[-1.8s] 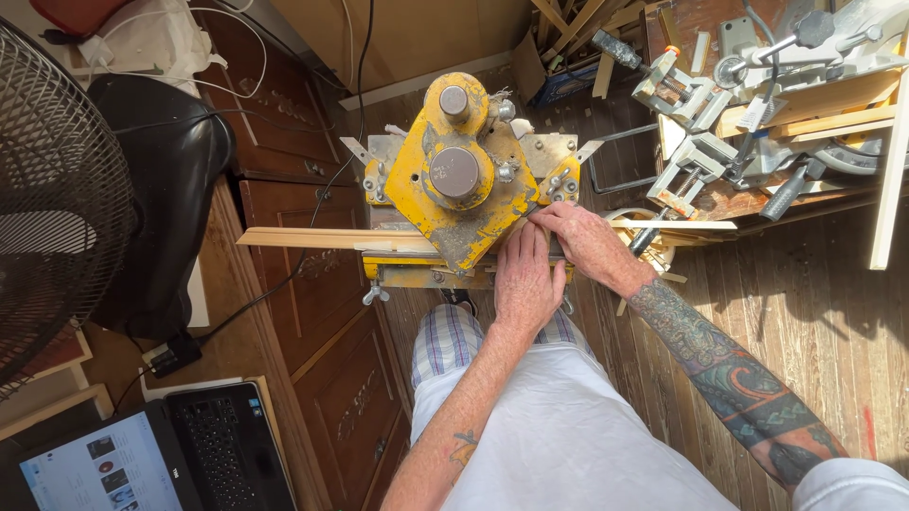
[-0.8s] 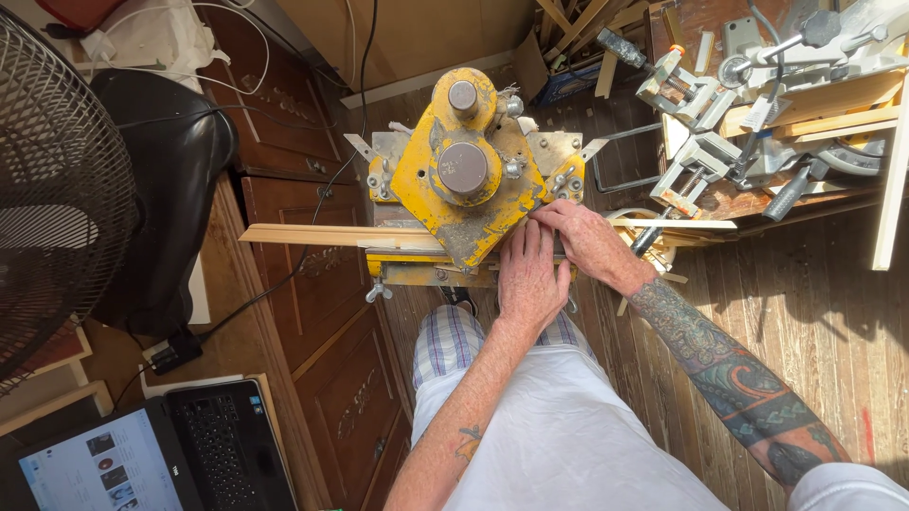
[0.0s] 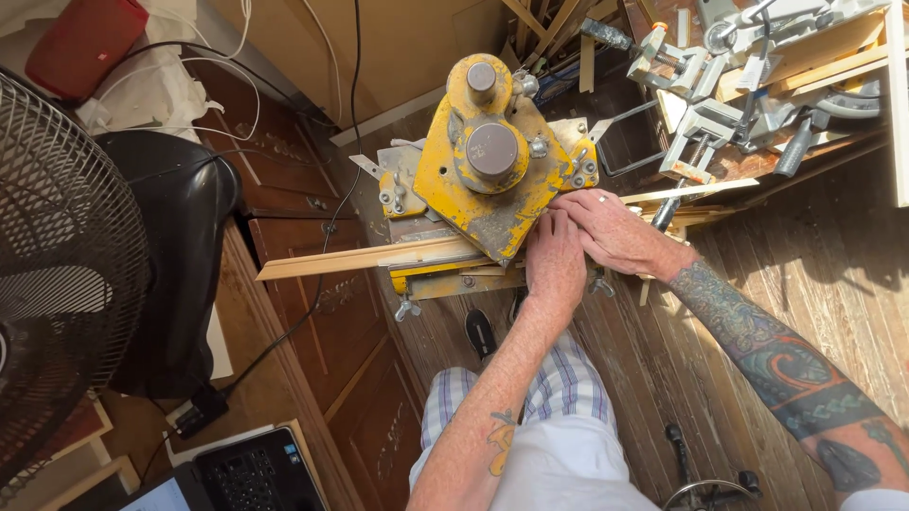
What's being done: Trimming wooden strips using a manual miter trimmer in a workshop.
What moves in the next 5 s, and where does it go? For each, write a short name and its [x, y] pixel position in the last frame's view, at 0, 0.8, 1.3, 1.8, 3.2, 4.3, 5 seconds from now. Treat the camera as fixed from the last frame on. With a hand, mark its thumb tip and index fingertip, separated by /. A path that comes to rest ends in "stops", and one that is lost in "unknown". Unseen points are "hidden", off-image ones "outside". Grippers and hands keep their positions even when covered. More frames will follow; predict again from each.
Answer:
thin pale wooden strip: [639, 197] [634, 205] [642, 205] [641, 206] [641, 205] [667, 196] [711, 218]
left hand: [575, 248]/[565, 229] [584, 245]/[568, 227] [435, 277]/[433, 263] [440, 280]/[432, 268] [442, 277]/[433, 267] [586, 240]/[569, 231] [606, 239]/[600, 216]
right hand: [575, 232]/[551, 209] [554, 242]/[548, 212] [543, 266]/[552, 211] [539, 266]/[550, 213] [540, 266]/[549, 211] [598, 218]/[569, 207] [630, 237]/[616, 226]

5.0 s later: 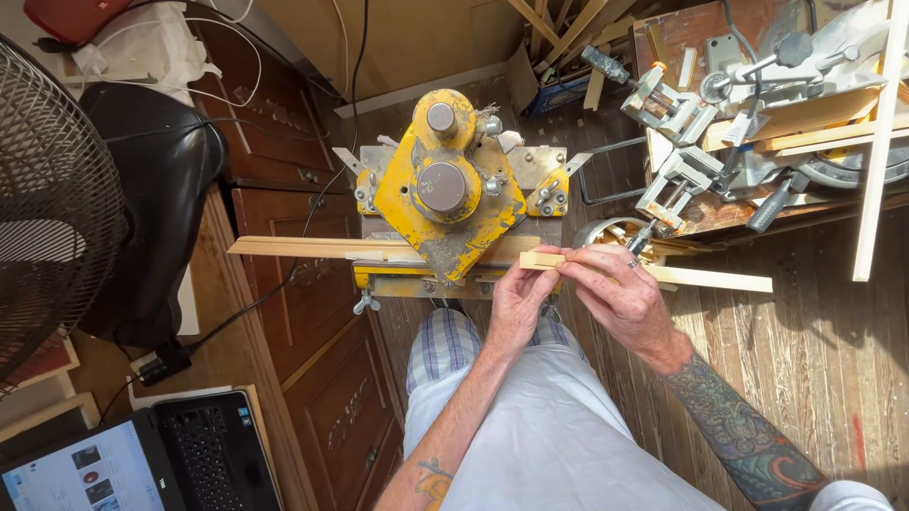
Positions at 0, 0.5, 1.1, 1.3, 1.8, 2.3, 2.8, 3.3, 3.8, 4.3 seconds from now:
thin pale wooden strip: [650, 273] [654, 276] [656, 281] [655, 281] [655, 283] [640, 272] [640, 247] [620, 237] [625, 234] [615, 233]
left hand: [556, 272]/[556, 248] [560, 272]/[560, 249] [564, 277]/[563, 253] [562, 277]/[562, 253] [561, 277]/[560, 253] [547, 257]/[540, 242] [542, 245]/[537, 239] [534, 271]/[531, 245] [540, 261]/[528, 233] [542, 262]/[524, 235]
right hand: [574, 278]/[560, 266] [577, 280]/[565, 270] [581, 280]/[573, 274] [580, 282]/[570, 277] [579, 284]/[567, 277] [565, 269]/[547, 255] [553, 254]/[541, 244] [547, 241]/[531, 232] [543, 236]/[527, 236] [550, 240]/[522, 236]

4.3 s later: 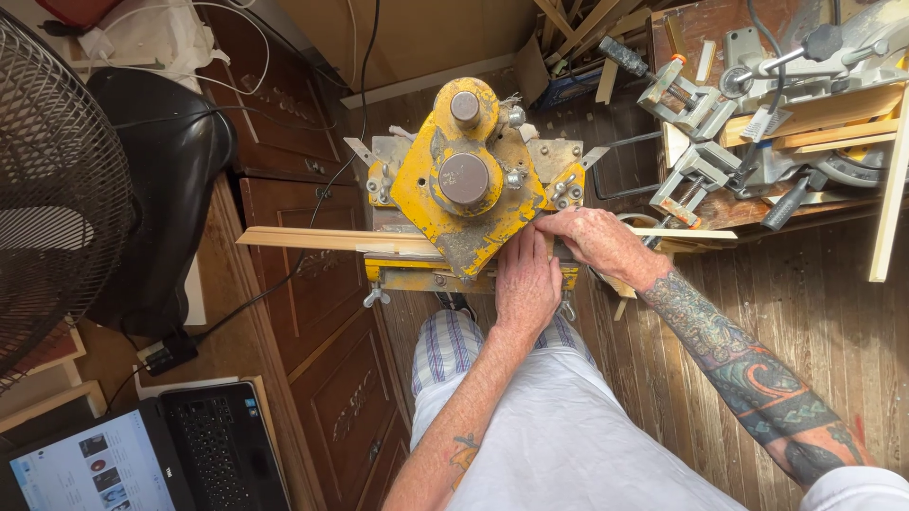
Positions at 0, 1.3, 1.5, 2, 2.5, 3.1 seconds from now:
thin pale wooden strip: [631, 231] [620, 231] [611, 234] [615, 241] stops
left hand: [555, 259]/[537, 231] [558, 292]/[544, 229] [549, 294]/[539, 235] [423, 280]/[424, 265] [425, 270]/[424, 267] [425, 270]/[425, 269]
right hand: [563, 237]/[535, 232] [536, 273]/[527, 222] [530, 267]/[531, 221] [509, 279]/[534, 226] stops

